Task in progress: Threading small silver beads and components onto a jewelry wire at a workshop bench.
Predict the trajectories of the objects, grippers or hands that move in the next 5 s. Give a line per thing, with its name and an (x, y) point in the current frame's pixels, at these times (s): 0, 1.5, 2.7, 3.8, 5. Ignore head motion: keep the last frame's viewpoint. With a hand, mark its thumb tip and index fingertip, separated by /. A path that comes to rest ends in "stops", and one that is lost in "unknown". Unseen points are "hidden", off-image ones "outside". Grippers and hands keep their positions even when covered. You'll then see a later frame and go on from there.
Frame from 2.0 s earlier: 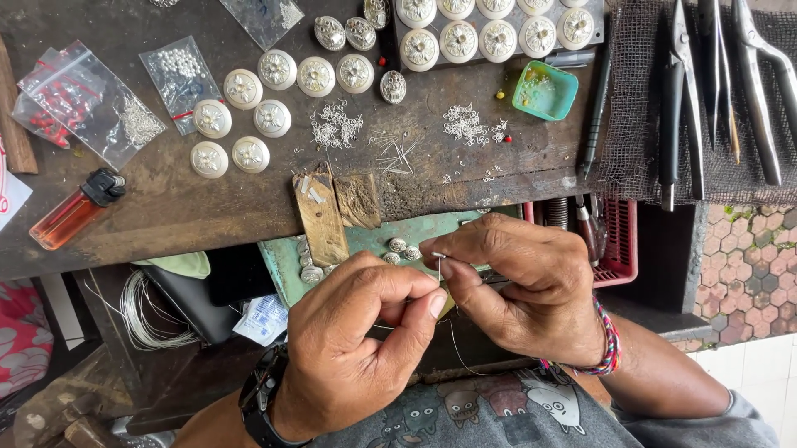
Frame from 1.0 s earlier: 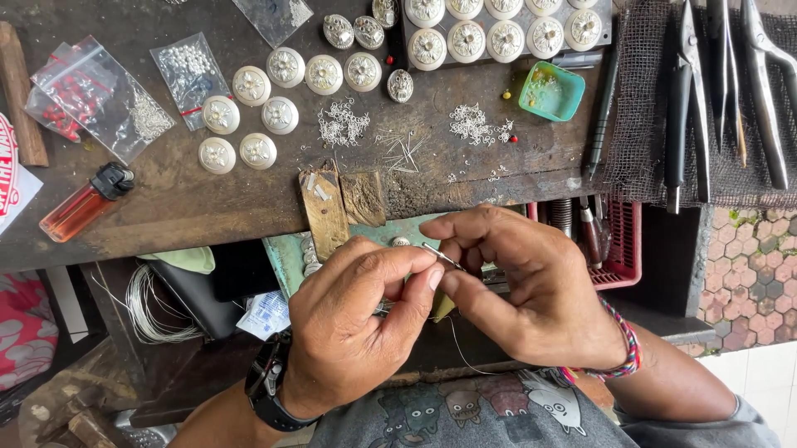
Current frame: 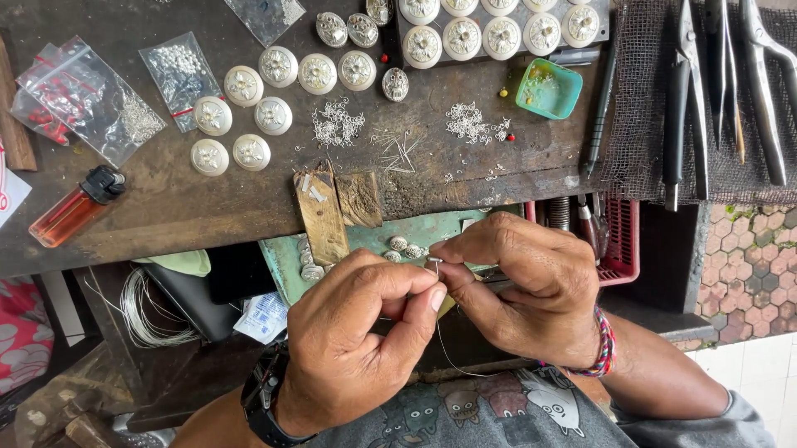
thin silver wire: (438, 324) (397, 425) (405, 376) (448, 261) (420, 327)
thin metal rod with silver coil: (437, 260) (447, 287) (440, 261) (446, 243) (449, 235)
left hand: (432, 282)/(426, 286) (440, 311)/(442, 303) (429, 276)/(431, 267) (445, 283)/(439, 277) (437, 255)/(433, 247)
right hand: (443, 262)/(449, 264) (444, 283)/(464, 293) (440, 293)/(435, 245) (447, 247)/(450, 244) (468, 244)/(455, 224)

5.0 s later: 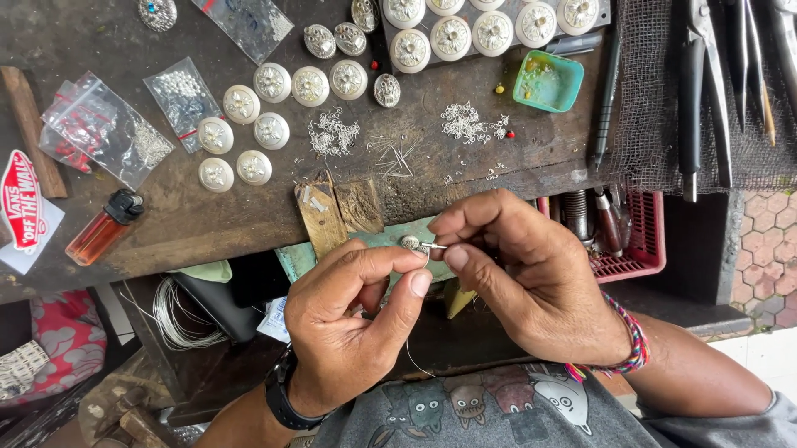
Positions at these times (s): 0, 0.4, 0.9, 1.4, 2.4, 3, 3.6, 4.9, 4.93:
thin silver wire: (407, 342) (411, 358) (438, 276) (413, 384) (415, 373) (421, 378) (413, 371) (433, 285) (432, 286)
thin metal rod with silver coil: (437, 246) (433, 253) (433, 259) (432, 279) (429, 264) (433, 281) (443, 268) (432, 271) (431, 271)
left hand: (423, 269)/(419, 261) (428, 276)/(429, 269) (432, 292)/(428, 288) (431, 301)/(427, 298) (429, 286)/(426, 284) (432, 298)/(429, 297) (426, 282)/(422, 275) (431, 296)/(427, 298) (429, 295)/(427, 297)
right hand: (456, 256)/(443, 235) (453, 255)/(429, 249) (447, 267)/(430, 249) (439, 277)/(454, 281) (441, 271)/(424, 253) (436, 287)/(458, 291) (466, 275)/(432, 247) (438, 274)/(423, 260) (437, 277)/(425, 263)

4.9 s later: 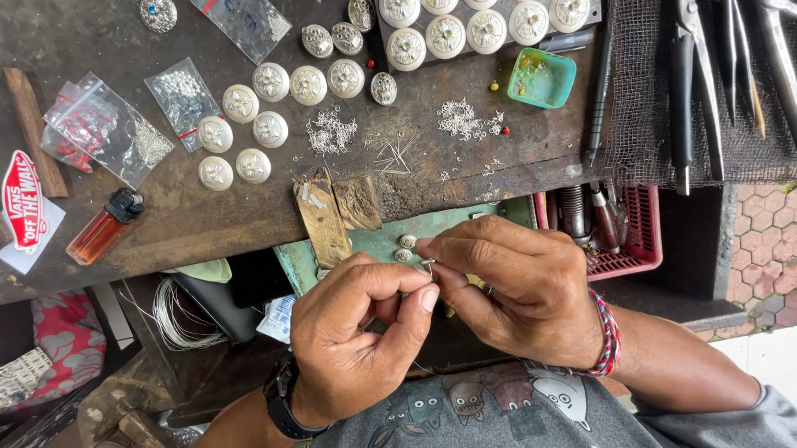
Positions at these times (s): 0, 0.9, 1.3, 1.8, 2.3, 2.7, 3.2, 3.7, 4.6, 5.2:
thin silver wire: (431, 274) (408, 359) (409, 357) (411, 359) (415, 356) (409, 358) (384, 402) (390, 397) (391, 404) (391, 393)
thin metal rod with silver coil: (430, 260) (433, 271) (429, 260) (427, 267) (432, 278) (427, 263) (451, 265) (443, 260) (434, 287) (423, 278)
left hand: (428, 284)/(426, 285) (420, 278)/(415, 269) (426, 275)/(419, 274) (423, 282)/(416, 288) (423, 278)/(416, 279) (427, 279)/(417, 277) (416, 307)/(415, 291) (422, 291)/(421, 274) (431, 298)/(423, 282) (421, 284)/(410, 277)
right hand: (436, 266)/(423, 252) (432, 275)/(443, 271) (443, 263)/(429, 269) (430, 276)/(433, 267) (428, 282)/(439, 276) (443, 274)/(431, 274) (451, 275)/(433, 269) (441, 269)/(429, 257) (434, 288)/(449, 288) (437, 286)/(413, 266)

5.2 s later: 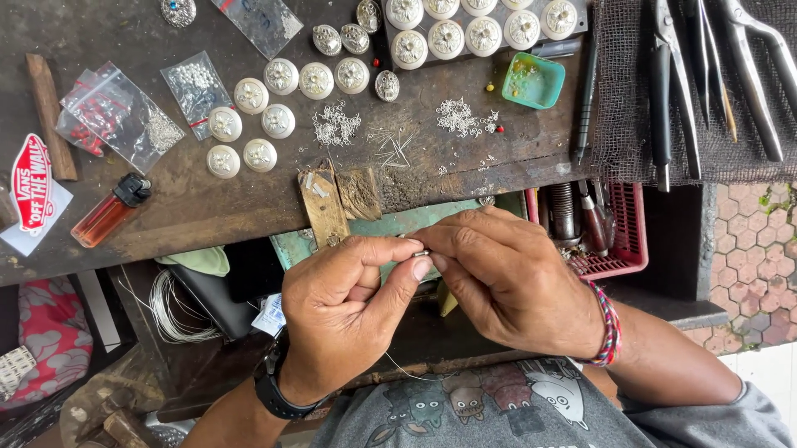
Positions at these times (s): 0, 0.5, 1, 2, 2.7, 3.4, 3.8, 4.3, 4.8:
thin silver wire: (392, 361) (404, 362) (400, 364) (404, 351) (400, 357) (405, 344) (417, 346) (413, 346) (408, 341)
thin metal rod with silver coil: (425, 253) (440, 240) (430, 258) (430, 258) (429, 261) (426, 260) (436, 252) (431, 263) (426, 264)
left hand: (422, 260)/(412, 252) (429, 276)/(423, 272) (430, 275)/(424, 271) (427, 265)/(420, 253) (422, 270)/(415, 271) (421, 262)/(415, 261) (426, 275)/(419, 280) (426, 272)/(419, 273) (422, 268)/(415, 270)
right hand: (438, 259)/(416, 242) (446, 245)/(439, 235) (433, 261)/(448, 261) (443, 261)/(431, 254) (432, 267)/(435, 257) (438, 268)/(419, 250) (444, 258)/(429, 247) (431, 269)/(451, 265) (438, 274)/(406, 249)

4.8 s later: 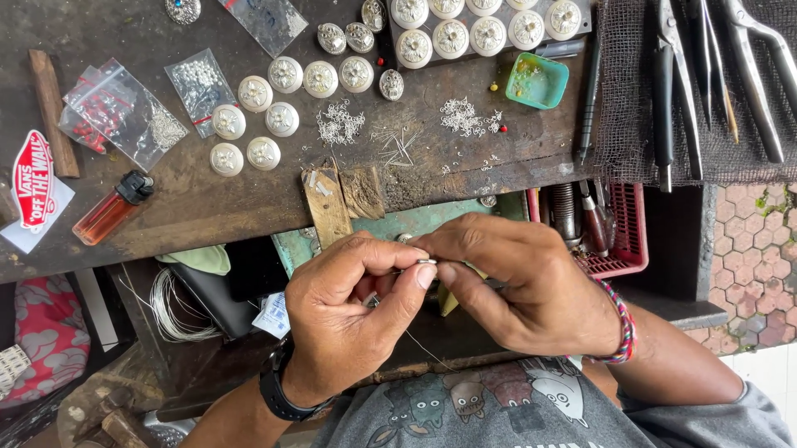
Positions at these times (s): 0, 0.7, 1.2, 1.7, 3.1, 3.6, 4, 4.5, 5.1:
thin silver wire: (413, 339) (422, 342) (424, 347) (418, 340) (391, 378) (398, 374) stops
thin metal rod with silver coil: (431, 261) (438, 250) (441, 266) (433, 256) (440, 245) (436, 259) (435, 270) (432, 262) (434, 261)
right hand: (444, 271)/(411, 247) (445, 256)/(437, 246) (441, 272)/(458, 268) (444, 266)/(418, 248) (445, 255)/(439, 254) (441, 263)/(458, 270) (435, 272)/(456, 276) (443, 271)/(425, 270) (435, 267)/(439, 262)

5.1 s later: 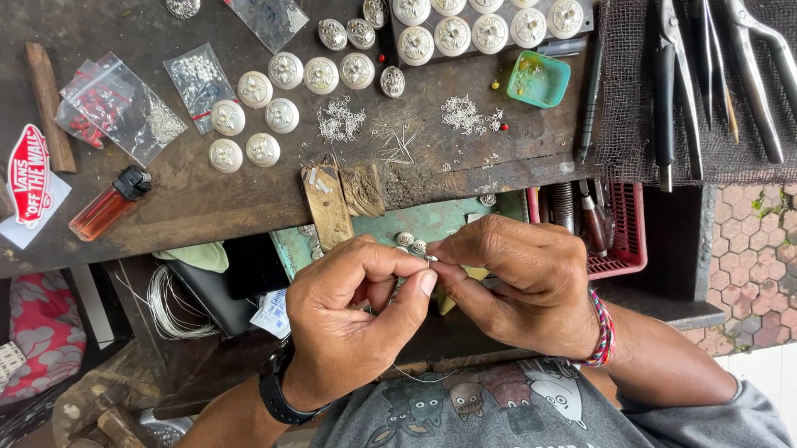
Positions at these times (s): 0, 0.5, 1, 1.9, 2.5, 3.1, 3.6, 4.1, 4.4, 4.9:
thin silver wire: (398, 368) (396, 368) (399, 365) (397, 369) (398, 367) (401, 369) (389, 355) (394, 363) (397, 364) (400, 371)
left hand: (427, 271)/(420, 279) (426, 268)/(420, 270) (428, 262)/(421, 271) (432, 271)/(423, 272) (426, 264)/(420, 269) (428, 266)/(418, 279) (407, 256)/(401, 267) (422, 262)/(416, 267) (430, 265)/(420, 267) (427, 269)/(424, 278)
right hand: (435, 264)/(439, 259) (427, 278)/(448, 268) (442, 266)/(431, 266) (436, 272)/(454, 276) (447, 264)/(426, 261) (436, 265)/(449, 261) (436, 284)/(430, 253) (444, 271)/(417, 257) (446, 268)/(431, 261) (439, 263)/(443, 257)

